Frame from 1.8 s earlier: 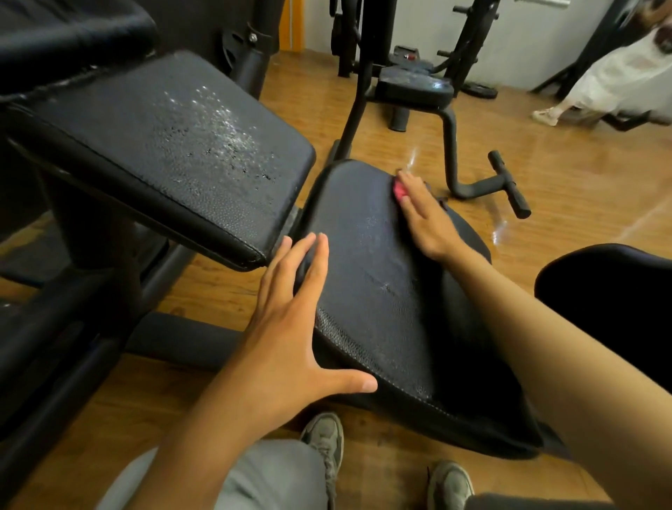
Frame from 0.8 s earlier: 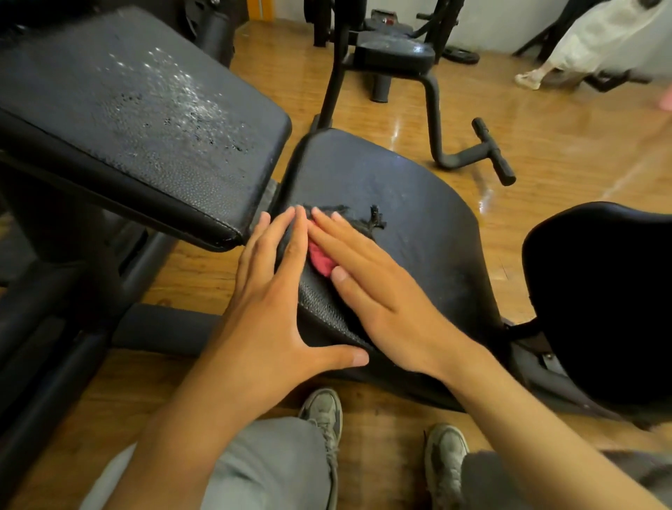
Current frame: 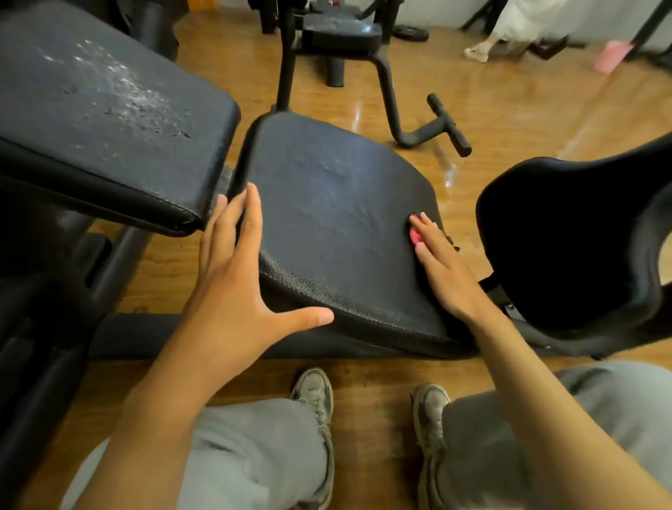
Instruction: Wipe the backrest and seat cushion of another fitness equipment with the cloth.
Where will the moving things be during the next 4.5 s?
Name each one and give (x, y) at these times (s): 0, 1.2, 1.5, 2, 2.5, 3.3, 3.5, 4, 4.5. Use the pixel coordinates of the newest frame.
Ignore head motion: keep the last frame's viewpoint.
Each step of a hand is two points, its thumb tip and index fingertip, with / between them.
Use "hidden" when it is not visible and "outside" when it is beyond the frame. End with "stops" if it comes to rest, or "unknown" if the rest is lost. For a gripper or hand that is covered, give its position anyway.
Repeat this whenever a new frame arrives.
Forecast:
pink and black cloth: (417, 234) (390, 151) (408, 223) (376, 194) (439, 332) (467, 338) (394, 315) (404, 314) (457, 330)
left hand: (337, 320)/(256, 172) (363, 303)/(263, 165) (361, 299)/(262, 164) (353, 306)/(275, 179) (359, 328)/(292, 208) (355, 321)/(297, 217) (359, 314)/(300, 218) stops
right hand: (417, 239)/(411, 213) (384, 155)/(389, 142) (408, 229)/(402, 200) (377, 205)/(376, 181) (439, 355)/(436, 302) (464, 356)/(473, 321) (400, 343)/(379, 326) (405, 342)/(384, 339) (452, 343)/(429, 347)

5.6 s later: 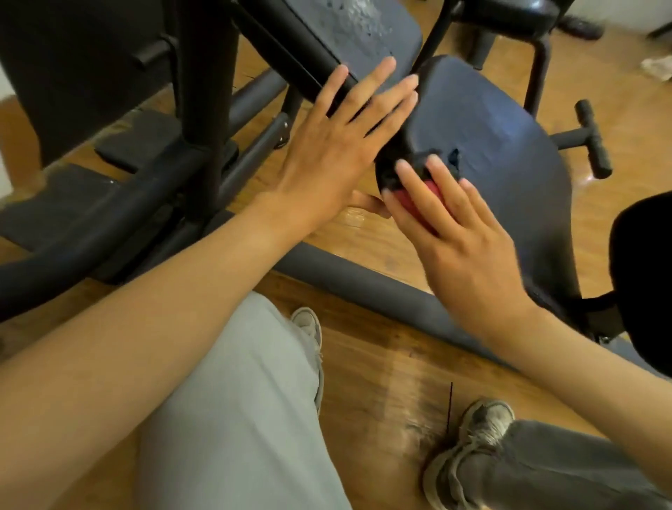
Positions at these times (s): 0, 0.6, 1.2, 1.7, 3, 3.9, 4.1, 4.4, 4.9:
pink and black cloth: (420, 185) (415, 174) (502, 263) (581, 337) (526, 290) (511, 272) (441, 204) (414, 171) (384, 86)
left hand: (391, 192)/(410, 83) (388, 189)/(406, 81) (384, 203)/(406, 88) (381, 204)/(408, 89) (393, 220)/(420, 104) (392, 220)/(421, 103) (400, 208)/(422, 94) (372, 167)/(380, 45) (353, 126)/(333, 1)
right hand: (434, 227)/(400, 183) (429, 217)/(392, 175) (495, 292)/(468, 270) (572, 355)/(540, 337) (506, 302)/(484, 280) (515, 302)/(486, 275) (450, 245)/(412, 208) (421, 216)/(391, 166) (387, 118)/(377, 58)

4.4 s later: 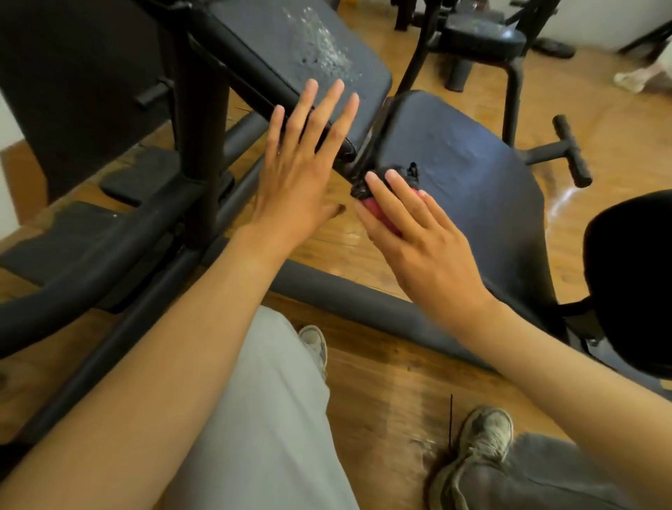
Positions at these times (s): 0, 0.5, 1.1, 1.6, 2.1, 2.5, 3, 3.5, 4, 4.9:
pink and black cloth: (385, 196) (352, 126) (349, 99) (342, 106) (349, 122) (346, 131) (344, 118) (359, 101) (361, 112) (334, 111)
left hand: (350, 193)/(347, 93) (331, 158)/(304, 61) (350, 125)/(269, 24) (351, 120)/(225, 5) (352, 125)/(217, 8) (350, 134)/(220, 12) (347, 137)/(219, 7) (345, 136)/(221, 11) (342, 138)/(222, 11) (331, 129)/(199, 10)
right hand: (396, 234)/(364, 192) (358, 152)/(345, 103) (357, 119)/(340, 84) (351, 128)/(328, 89) (355, 142)/(342, 94) (358, 150)/(340, 105) (349, 137)/(333, 88) (362, 112)/(351, 74) (371, 125)/(350, 89) (340, 126)/(322, 84)

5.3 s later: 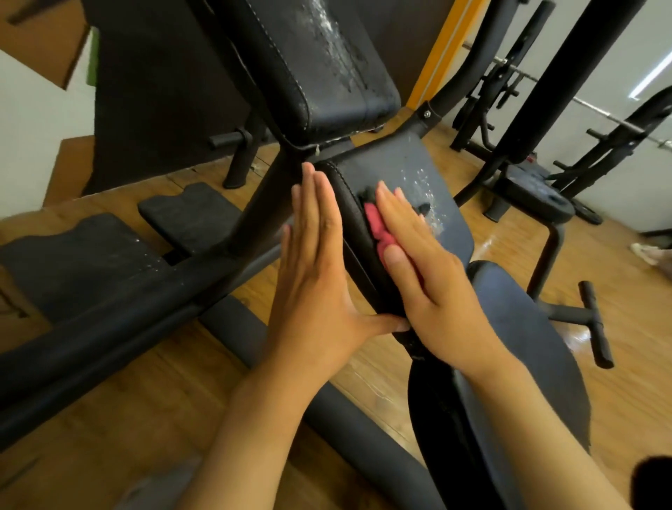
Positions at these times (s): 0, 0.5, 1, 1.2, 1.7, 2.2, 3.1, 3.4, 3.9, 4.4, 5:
pink and black cloth: (379, 227) (391, 257) (423, 279) (448, 240) (455, 224) (451, 212) (446, 213) (420, 280) (431, 172) (419, 141) (379, 176)
left hand: (419, 320)/(326, 173) (421, 316)/(322, 172) (411, 325)/(327, 170) (417, 328)/(332, 171) (419, 323)/(331, 169) (420, 323)/(334, 172) (422, 323)/(331, 171) (419, 335)/(333, 174) stops
right hand: (387, 250)/(384, 198) (395, 285)/(394, 230) (428, 304)/(423, 254) (451, 258)/(450, 220) (456, 234)/(456, 199) (457, 221)/(456, 188) (450, 225)/(447, 190) (425, 308)/(422, 254) (433, 183)/(434, 151) (425, 151)/(422, 118) (391, 193)/(387, 143)

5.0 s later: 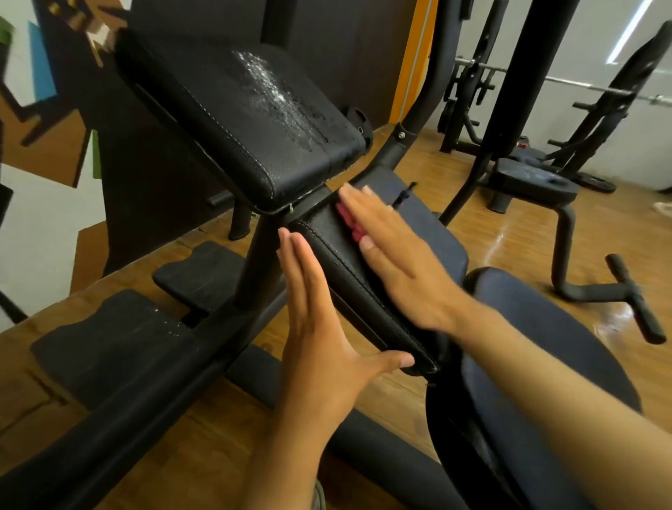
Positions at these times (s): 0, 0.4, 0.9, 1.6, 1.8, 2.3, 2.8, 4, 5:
pink and black cloth: (351, 220) (377, 186) (397, 324) (421, 256) (418, 240) (364, 242) (338, 236) (404, 311) (391, 304)
left hand: (421, 362)/(299, 234) (416, 362)/(300, 235) (422, 354)/(300, 238) (415, 360)/(301, 235) (416, 361)/(302, 237) (415, 359)/(302, 237) (417, 358)/(300, 238) (384, 355)/(300, 239) (368, 322)/(269, 222)
right hand: (365, 234)/(351, 189) (380, 186)/(374, 162) (406, 349)/(398, 290) (426, 267)/(422, 230) (420, 249)/(422, 217) (374, 251)/(363, 206) (353, 249)/(337, 206) (411, 369)/(372, 320) (427, 360)/(366, 297)

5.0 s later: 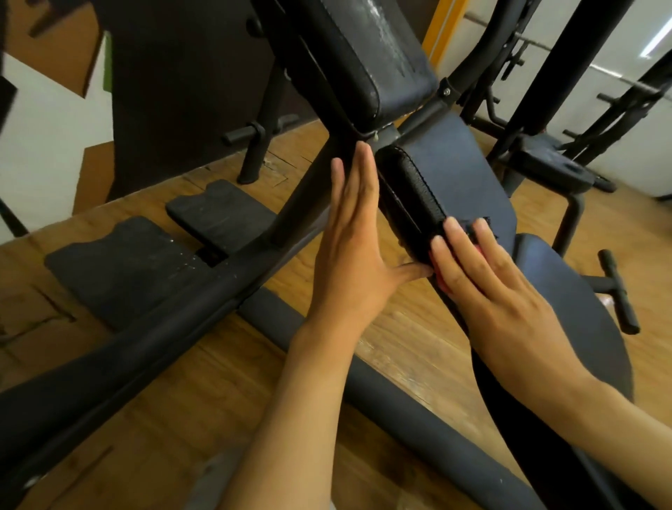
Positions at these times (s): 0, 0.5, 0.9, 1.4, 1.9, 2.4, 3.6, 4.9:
pink and black cloth: (462, 247) (482, 271) (450, 244) (433, 205) (448, 238) (455, 244) (446, 253) (434, 198)
right hand: (482, 305)/(446, 235) (494, 332)/(458, 265) (471, 296)/(443, 227) (442, 258)/(420, 195) (460, 286)/(433, 219) (460, 295)/(437, 226) (450, 282)/(455, 214) (429, 261)/(414, 182)

